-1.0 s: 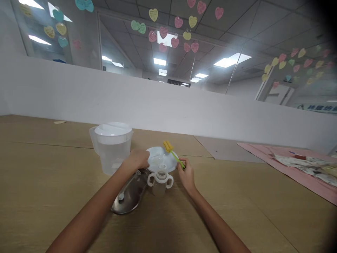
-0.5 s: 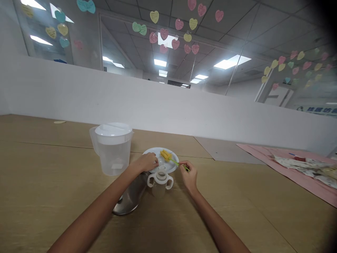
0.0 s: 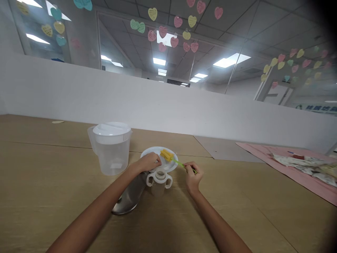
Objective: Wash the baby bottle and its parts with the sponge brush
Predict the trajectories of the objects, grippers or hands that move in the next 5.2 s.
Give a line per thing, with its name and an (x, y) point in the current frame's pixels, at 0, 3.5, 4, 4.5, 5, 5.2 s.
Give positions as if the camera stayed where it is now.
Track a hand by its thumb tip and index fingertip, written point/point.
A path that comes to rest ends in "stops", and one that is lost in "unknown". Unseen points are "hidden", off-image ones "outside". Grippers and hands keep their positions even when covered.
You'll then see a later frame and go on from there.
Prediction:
yellow sponge brush with green handle: (174, 160) (175, 155) (174, 155) (176, 157) (176, 152) (176, 150)
left hand: (161, 163)/(161, 166) (163, 154)/(164, 143) (163, 158)/(165, 147) (162, 156)/(164, 145) (162, 159)/(163, 139) (164, 156)/(164, 139)
right hand: (188, 166)/(184, 167) (188, 156)/(189, 160) (188, 157)/(189, 161) (190, 157)/(191, 163) (189, 156)/(190, 159) (189, 155)/(190, 159)

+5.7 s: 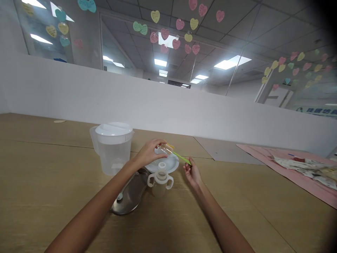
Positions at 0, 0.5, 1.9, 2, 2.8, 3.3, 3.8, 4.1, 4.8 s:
clear bottle cap: (165, 150) (166, 148) (155, 150) (155, 150) (144, 170) (138, 181) stops
clear silicone nipple: hidden hidden hidden hidden hidden (154, 163) (154, 163) (155, 163) (158, 146)
left hand: (168, 156)/(167, 145) (167, 152)/(165, 141) (157, 153)/(163, 135) (156, 153)/(163, 135) unknown

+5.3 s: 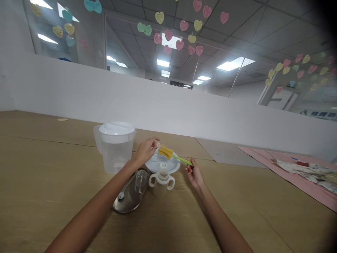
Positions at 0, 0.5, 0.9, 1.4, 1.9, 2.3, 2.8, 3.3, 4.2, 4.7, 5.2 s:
yellow sponge brush with green handle: (175, 156) (176, 157) (175, 157) (177, 156) (176, 157) (176, 158) (178, 163) (173, 167) (174, 165) (175, 162) (177, 161)
clear silicone nipple: (157, 145) (158, 143) (160, 146) (156, 149) (139, 180) (139, 185) (138, 189) stops
white screw collar ring: (164, 167) (164, 167) (164, 167) (164, 167) (164, 167) (164, 167) (164, 167) (164, 167) (157, 166) (157, 164) (160, 154)
left hand: (156, 146)/(159, 140) (154, 144)/(158, 137) (158, 147)/(163, 143) (153, 150)/(155, 146) (139, 180)/(142, 177) (141, 185)/(139, 180) (151, 167)/(145, 172) (151, 163)/(153, 165) (156, 169)/(159, 167) (156, 165)/(156, 163) (159, 157)/(158, 154)

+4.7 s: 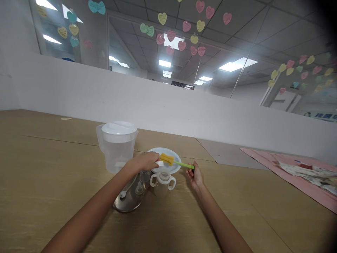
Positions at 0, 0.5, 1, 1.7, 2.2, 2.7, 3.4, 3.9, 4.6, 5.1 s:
yellow sponge brush with green handle: (176, 162) (178, 161) (179, 162) (180, 163) (181, 163) (183, 159) (183, 159) (186, 160) (181, 157) (179, 159)
white screw collar ring: (159, 164) (161, 154) (164, 154) (166, 155) (168, 157) (141, 181) (139, 188) stops
clear baby bottle with white handles: (163, 184) (163, 184) (163, 184) (163, 184) (163, 184) (163, 184) (164, 182) (163, 160) (157, 152) (156, 153)
left hand: (157, 165)/(157, 163) (160, 157)/(160, 154) (163, 160)/(165, 150) (166, 161)/(168, 151) (168, 165)/(169, 153) (150, 181)/(142, 176) (163, 188)/(170, 169) (170, 169)/(172, 153) (162, 157)/(165, 147) (162, 158)/(166, 150)
right hand: (194, 162)/(190, 164) (194, 163)/(191, 164) (193, 160)/(191, 164) (192, 160)/(192, 164) (193, 160)/(192, 164) (197, 161)/(196, 164) (197, 161)/(196, 164) (197, 156)/(195, 162) (200, 155)/(195, 159) (198, 156)/(192, 160)

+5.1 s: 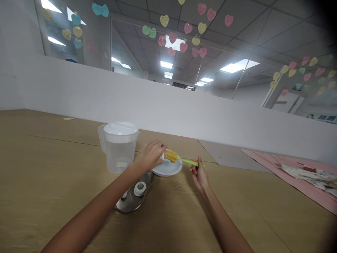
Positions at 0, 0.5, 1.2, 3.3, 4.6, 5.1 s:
yellow sponge brush with green handle: (180, 160) (178, 161) (179, 161) hidden (184, 178) (184, 178)
clear baby bottle with white handles: (157, 154) (158, 156) (159, 157) (175, 188) (166, 187) (166, 187)
thin wire straw brush: (162, 164) (162, 164) (162, 164) (162, 164) (167, 160) (170, 162)
bottle straw with white weight: (127, 191) (127, 191) (127, 191) (127, 191) (127, 191) (129, 184)
oval metal tray: (134, 193) (134, 193) (134, 193) (134, 193) (134, 193) (135, 185)
left hand: (163, 159)/(167, 151) (161, 159)/(167, 153) (164, 163)/(170, 154) (179, 195)/(186, 173) unknown
right hand: (199, 157)/(193, 161) (194, 157)/(188, 161) (195, 157)/(187, 160) (184, 173)/(183, 176) (178, 158)/(177, 156) (179, 159)/(178, 158)

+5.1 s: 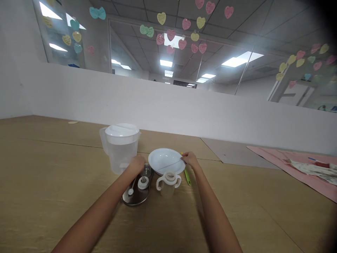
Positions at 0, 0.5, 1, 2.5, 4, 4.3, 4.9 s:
thin wire straw brush: (172, 163) (176, 168) (178, 166) (177, 145) hidden hidden (166, 157)
bottle straw with white weight: (134, 184) (133, 180) (137, 170) (165, 148) (169, 151) (169, 151) (167, 145)
right hand: (182, 159)/(181, 157) (186, 162)/(185, 160) (190, 161)/(191, 159) (186, 140)/(181, 146) (179, 133)/(170, 145) (170, 135)/(168, 135) (169, 141)/(167, 138)

